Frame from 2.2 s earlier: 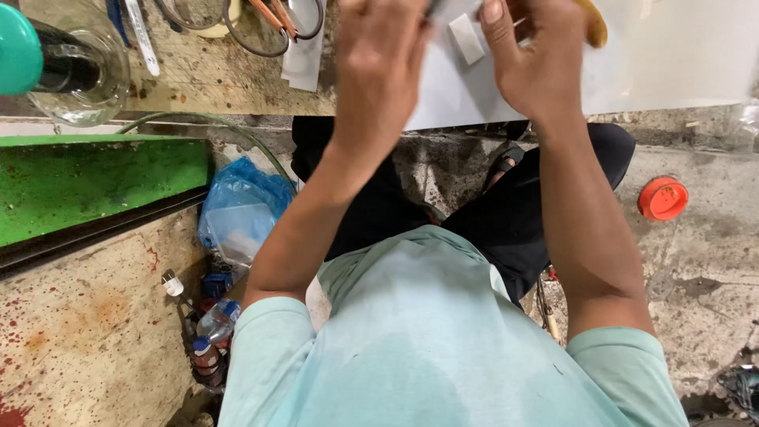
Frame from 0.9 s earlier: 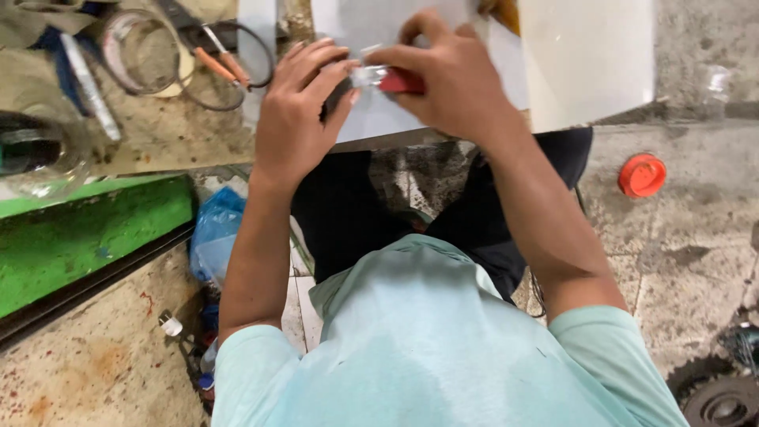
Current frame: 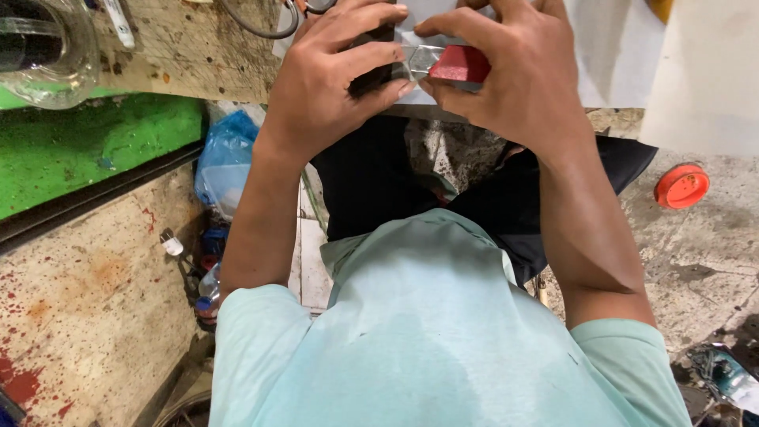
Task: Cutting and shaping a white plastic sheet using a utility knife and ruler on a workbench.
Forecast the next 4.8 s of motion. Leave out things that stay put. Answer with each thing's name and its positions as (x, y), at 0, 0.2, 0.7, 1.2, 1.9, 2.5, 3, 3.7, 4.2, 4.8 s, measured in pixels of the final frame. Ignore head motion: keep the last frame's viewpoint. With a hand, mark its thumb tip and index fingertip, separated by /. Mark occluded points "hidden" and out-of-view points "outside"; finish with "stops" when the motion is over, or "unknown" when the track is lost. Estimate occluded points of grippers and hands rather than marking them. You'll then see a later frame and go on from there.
small white plastic rectangle: (415, 71) (406, 54) (399, 28) (400, 29) (398, 37) (396, 35) (406, 47) (405, 61) stops
left hand: (398, 84)/(392, 57) (401, 89)/(396, 61) (398, 84)/(403, 63) (398, 90)/(403, 67) (396, 90)/(398, 70) (394, 86)/(397, 67) (395, 94)/(396, 70) stops
right hand: (442, 83)/(436, 34) (444, 86)/(440, 32) (433, 94)/(434, 39) (435, 101)/(436, 46) (442, 101)/(438, 46) (441, 97)/(440, 44) (446, 95)/(439, 45) (441, 101)/(437, 52) (441, 99)/(434, 52) (441, 98)/(432, 50)

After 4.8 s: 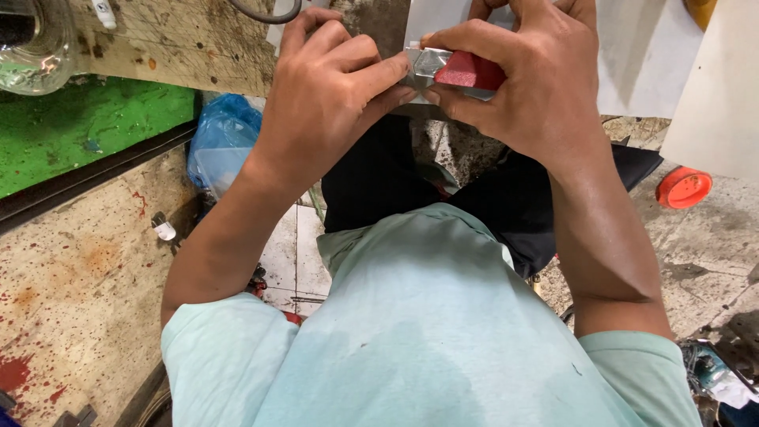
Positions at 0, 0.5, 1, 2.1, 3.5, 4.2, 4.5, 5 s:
large white plastic sheet: (611, 59) (611, 59) (611, 59) (611, 59) (612, 28) (650, 41) (640, 44) (695, 86)
red utility knife: (466, 70) (510, 7) (444, 24) (444, 32) outside (488, 38) (511, 37) (562, 46)
small white plastic rectangle: (414, 74) (418, 69) (415, 60) (413, 63) (416, 81) (413, 87) (435, 87) (471, 86)
left hand: (399, 97)/(402, 65) (379, 96)/(417, 44) (400, 78)/(412, 34) (375, 97)/(414, 41) (415, 137)/(421, 70) (416, 154)/(413, 77) (436, 127)/(446, 60) (409, 96)/(403, 76)
right hand: (451, 100)/(443, 48) (522, 38)/outside (458, 36)/(451, 15) (466, 44)/(448, 10) (394, 16)/outside (466, 75)/(468, 25) (504, 63)/outside (513, 87)/(573, 8)

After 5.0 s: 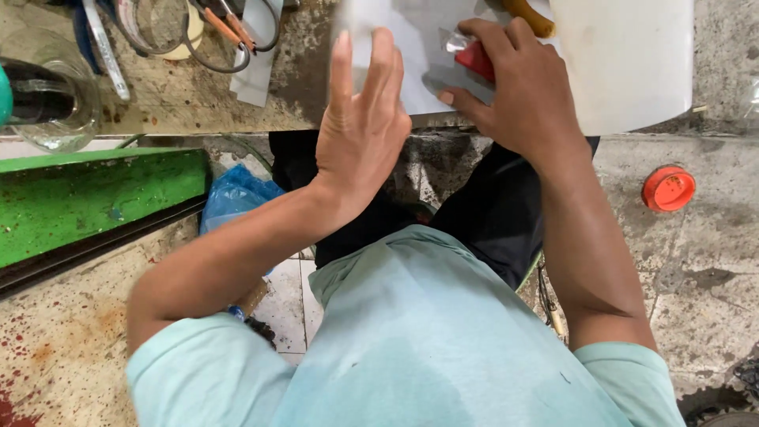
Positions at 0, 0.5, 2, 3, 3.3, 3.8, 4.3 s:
large white plastic sheet: (569, 65) (575, 64) (508, 81) stops
red utility knife: (474, 57) (483, 65) (496, 65) (512, 49) (491, 48) (488, 54) (491, 56)
small white plastic rectangle: (414, 98) (443, 95) (459, 82) (463, 77) (462, 78) (459, 83) (460, 86)
left hand: (365, 111)/(358, 96) (434, 97)/(443, 77) (448, 94)/(452, 69) (432, 93)/(463, 52) (426, 99)/(460, 61) (425, 104)/(458, 64) (425, 104)/(456, 69)
right hand: (447, 94)/(474, 28) (450, 98)/(476, 33) (469, 95)/(487, 31) (506, 75)/(518, 31) (519, 64)/(509, 36) (523, 60)/(507, 39) (532, 64)/(506, 37)

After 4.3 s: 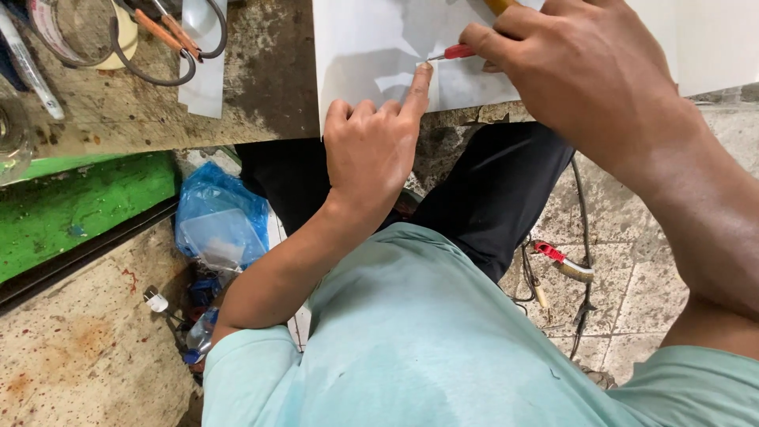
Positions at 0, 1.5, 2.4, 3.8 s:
large white plastic sheet: (480, 81) (480, 81) (429, 51) (439, 14)
red utility knife: (459, 52) (459, 61) (473, 43) (451, 52)
yellow-handled pliers: (499, 6) (499, 6) (499, 6) outside
small white plastic rectangle: (429, 85) (425, 103) hidden hidden
left hand: (393, 109)/(423, 67) (412, 136)/(420, 90) (194, 95)/(126, 40) outside
right hand: (507, 59)/(474, 29) (420, 99)/(457, 51) (446, 66)/(462, 11) (437, 69)/(445, 26)

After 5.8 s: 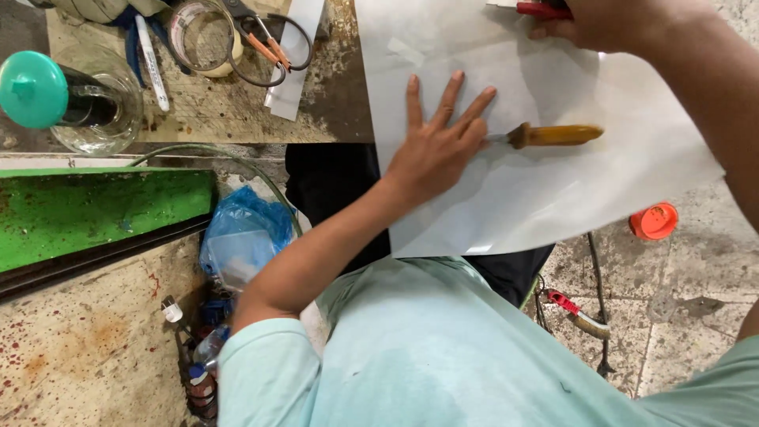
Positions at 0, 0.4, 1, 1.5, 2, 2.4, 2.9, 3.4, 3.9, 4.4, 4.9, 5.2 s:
large white plastic sheet: (522, 119) (544, 126) (538, 116) (548, 81) (517, 88) (525, 82) (572, 76) (552, 75) (515, 68) (523, 61) (519, 65) (509, 68)
red utility knife: hidden (527, 5) (524, 3) (522, 2) (532, 14) (583, 16) (521, 38) (497, 86) (476, 56) (458, 73) (442, 65) (431, 73)
yellow-handled pliers: (536, 135) (582, 88) (524, 73) (571, 79) (458, 75) (461, 55) (485, 19) (485, 19) hidden hidden hidden hidden
small white plastic rectangle: (406, 51) (406, 51) hidden hidden hidden hidden (439, 33) (438, 51) (437, 69) (436, 86) (407, 102) (405, 102)
left hand: (485, 143)/(465, 137) (538, 112)/(518, 112) (459, 58)/(464, 43) (513, 108)/(494, 101) (404, 95)/(387, 90) (420, 80)/(402, 87) (429, 32)/(412, 38) (478, 16)/(465, 16) (413, 79)/(419, 34) (415, 69)/(414, 26) (400, 110)/(404, 87) (401, 110)/(399, 91)

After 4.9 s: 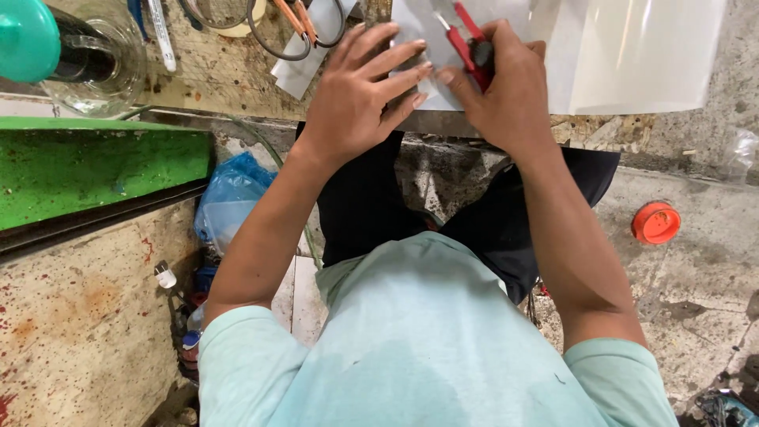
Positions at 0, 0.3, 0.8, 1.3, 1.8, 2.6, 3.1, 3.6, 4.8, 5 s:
red utility knife: (470, 47) (457, 55) (445, 63) (438, 68) (432, 72) (426, 81) (427, 76) (449, 52) (452, 39) (436, 11)
small white plastic rectangle: (427, 85) (424, 85) (406, 83) (399, 84) (394, 84) (394, 86) (394, 84) (398, 83) (399, 85) (408, 103)
left hand: (419, 94)/(427, 68) (420, 94)/(420, 72) (403, 98)/(406, 67) (395, 98)/(389, 70) (396, 103)/(383, 80) (392, 102)/(382, 81) (391, 102)/(383, 81) (392, 100)/(392, 70) (393, 104)/(395, 76) (392, 113)/(410, 93)
right hand: (440, 80)/(478, 49) (438, 84)/(460, 55) (427, 98)/(441, 59) (420, 100)/(428, 56) (410, 106)/(421, 59) (410, 107)/(410, 68) (412, 100)/(416, 68) (453, 78)/(449, 29) (454, 71)/(460, 41) (414, 48)/outside

